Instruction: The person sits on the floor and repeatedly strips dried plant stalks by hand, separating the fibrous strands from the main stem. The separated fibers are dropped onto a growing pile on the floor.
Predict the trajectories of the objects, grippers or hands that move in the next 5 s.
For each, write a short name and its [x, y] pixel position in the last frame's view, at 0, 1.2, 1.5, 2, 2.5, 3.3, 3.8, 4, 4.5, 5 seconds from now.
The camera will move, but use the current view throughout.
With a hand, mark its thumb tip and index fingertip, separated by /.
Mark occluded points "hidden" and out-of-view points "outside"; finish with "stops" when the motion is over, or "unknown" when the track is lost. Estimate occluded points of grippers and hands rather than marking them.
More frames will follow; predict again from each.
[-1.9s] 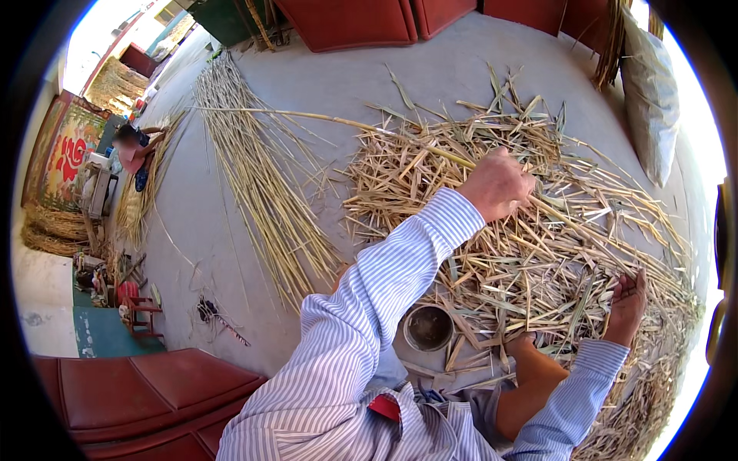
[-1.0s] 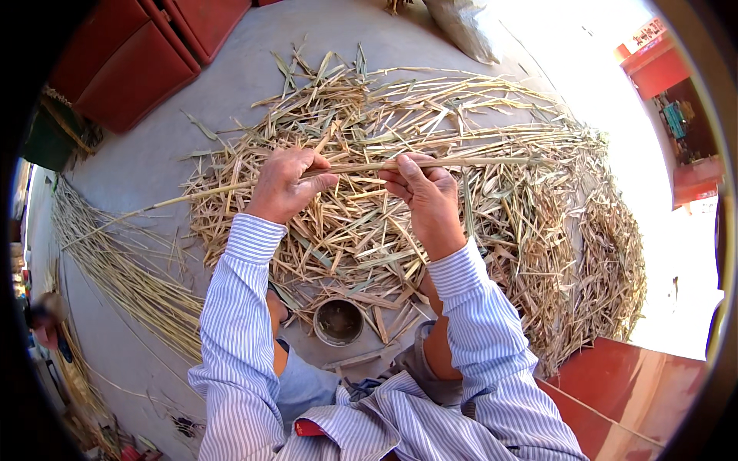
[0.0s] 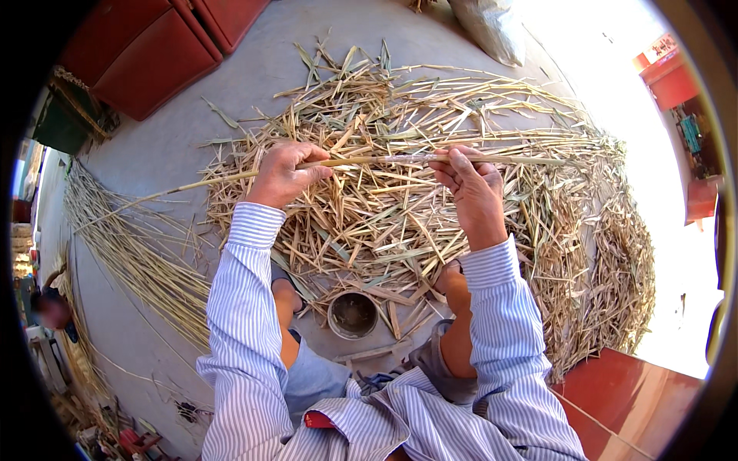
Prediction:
long dried reed stalk: [334, 163] [344, 157] [347, 152] [319, 161] [318, 160] [312, 162] [320, 164] [318, 165] [312, 164] [318, 158]
left hand: [330, 171]/[324, 158] [381, 166]/[367, 154] [293, 112]/[284, 114] [331, 168]/[324, 160] [344, 169]/[335, 158] [379, 162]/[365, 155] [325, 119]/[320, 127] [267, 103]/[271, 114] [341, 163]/[334, 162] [332, 134]/[320, 128]
right hand: [458, 150]/[449, 147] [457, 140]/[447, 144] [465, 136]/[456, 145] [465, 139]/[456, 144] [456, 146]/[445, 145] [434, 147]/[423, 149] [443, 156]/[433, 157] [445, 154]/[436, 154] [459, 150]/[450, 146] [453, 148]/[435, 150]

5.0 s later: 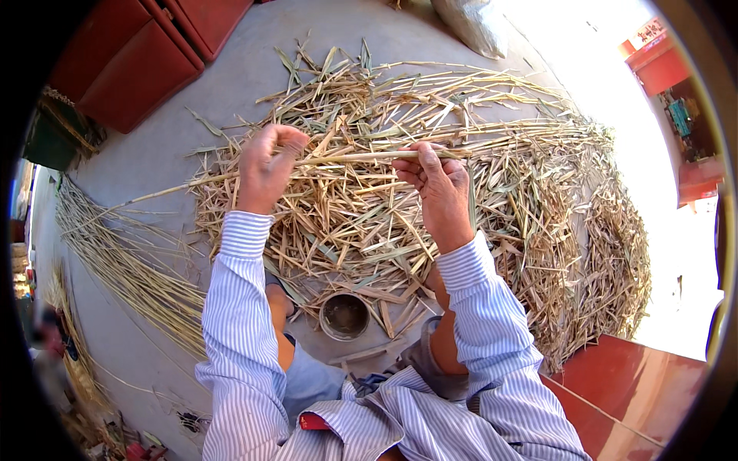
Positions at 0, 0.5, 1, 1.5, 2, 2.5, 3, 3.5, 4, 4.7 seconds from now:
long dried reed stalk: [294, 164] [299, 167] [295, 175] [268, 164] [270, 181] [233, 183] [195, 221] [148, 246] hidden hidden
left hand: [307, 139]/[296, 133] [358, 161]/[338, 156] [354, 162]/[338, 162] [314, 155]/[296, 157] [338, 140]/[332, 144] [368, 176]/[357, 167] [299, 203]/[293, 203] [245, 237]/[230, 239] [196, 345]/[195, 340] [306, 241]/[302, 235]
right hand: [428, 145]/[411, 148] [382, 155]/[372, 162] [382, 155]/[378, 149] [385, 157]/[385, 144] [418, 154]/[396, 153] [422, 150]/[408, 151] [357, 206]/[352, 204] [353, 203]/[353, 196] [350, 224]/[355, 214] [393, 188]/[394, 184]

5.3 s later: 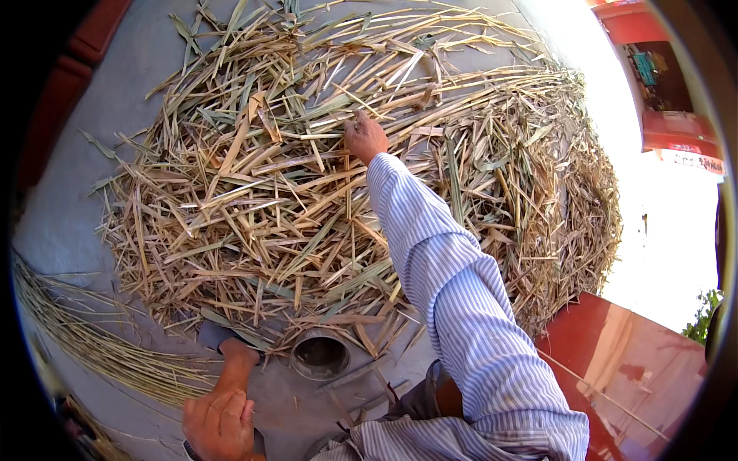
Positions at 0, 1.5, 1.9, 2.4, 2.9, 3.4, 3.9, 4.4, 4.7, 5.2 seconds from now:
long dried reed stalk: [461, 95] [496, 189] [439, 179] [502, 263] [530, 235] [532, 236] [420, 229] [364, 269] [420, 252] [486, 268]
left hand: [250, 404]/[241, 397] [154, 427]/[150, 412] unknown
right hand: [348, 120]/[356, 114] [356, 259]/[348, 253] [375, 208]/[366, 196] [377, 209]/[363, 210] [377, 207]/[364, 210] [345, 237]/[339, 234] [504, 148]/[487, 153] [411, 221]/[388, 219] [435, 262]/[410, 249] [430, 331]/[403, 302]

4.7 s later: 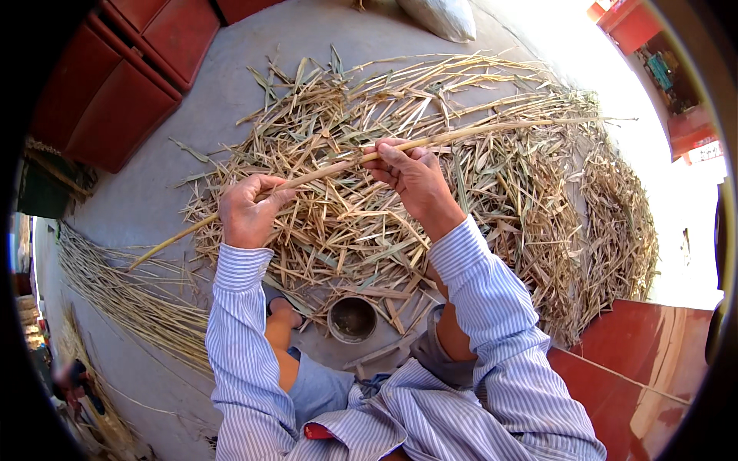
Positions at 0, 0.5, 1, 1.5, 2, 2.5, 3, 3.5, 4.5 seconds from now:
long dried reed stalk: [386, 151] [413, 151] [394, 152] [391, 151] [416, 147] [378, 153] [376, 142] [345, 160] [349, 158]
left hand: [289, 193]/[281, 185] [318, 174]/[308, 174] [258, 165]/[235, 160] [296, 194]/[289, 186] [218, 172]/[211, 175] [283, 180]/[275, 170] [233, 194]/[224, 191] [310, 181]/[298, 167] [299, 193]/[286, 179]
right hand: [385, 144]/[378, 144] [379, 156]/[372, 154] [410, 140]/[403, 138] [416, 138]/[409, 134] [431, 132]/[424, 132] [437, 125]/[435, 134] [448, 120]/[438, 125] [388, 134]/[377, 137] [429, 125]/[420, 123]

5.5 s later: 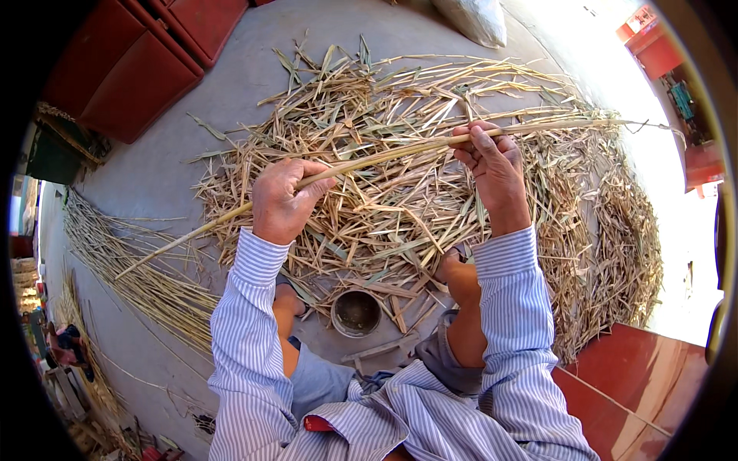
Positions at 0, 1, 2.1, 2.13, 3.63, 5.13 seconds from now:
long dried reed stalk: [392, 153] [377, 156] [407, 156] [404, 152] [359, 163] [397, 152]
left hand: [332, 181]/[323, 171] [331, 176]/[321, 159] [364, 180]/[349, 160] [356, 178]/[341, 162] [202, 141]/[205, 149] [309, 184]/[295, 181]
right hand: [481, 128]/[472, 124] [483, 126]/[475, 136] [408, 146]/[396, 149] [421, 140]/[410, 145] [467, 135]/[461, 135] [487, 125]/[480, 130]

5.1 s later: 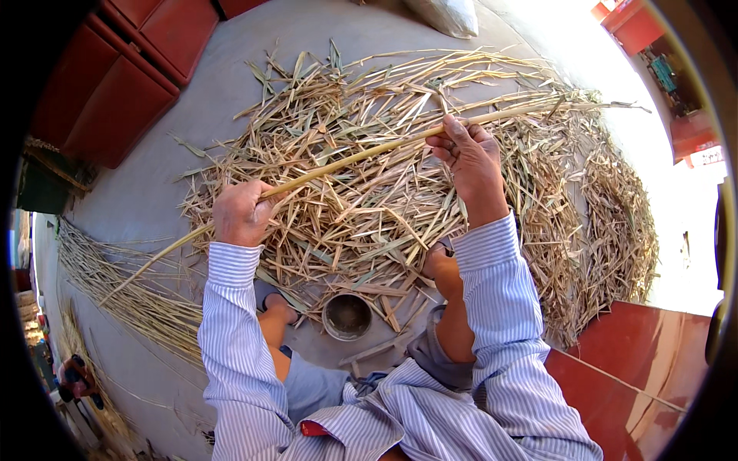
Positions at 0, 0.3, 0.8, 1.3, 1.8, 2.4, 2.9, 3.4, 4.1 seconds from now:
long dried reed stalk: [363, 154] [383, 153] [387, 143] [353, 160] [384, 151] [351, 160] [329, 159] [294, 168] [270, 195]
left hand: [281, 195]/[267, 193] [313, 185]/[295, 179] [263, 196]/[254, 193] [320, 180]/[305, 173] [195, 165]/[197, 171] [305, 186]/[296, 176] [196, 167]/[189, 175] [291, 178]/[280, 172] [302, 175]/[281, 164]
right hand: [453, 117]/[447, 123] [409, 132]/[404, 138] [464, 115]/[456, 116] [419, 124]/[413, 133] [429, 128]/[422, 128] [425, 134]/[420, 131] [439, 127]/[433, 127] [437, 121]/[430, 126] [410, 133]/[404, 140]

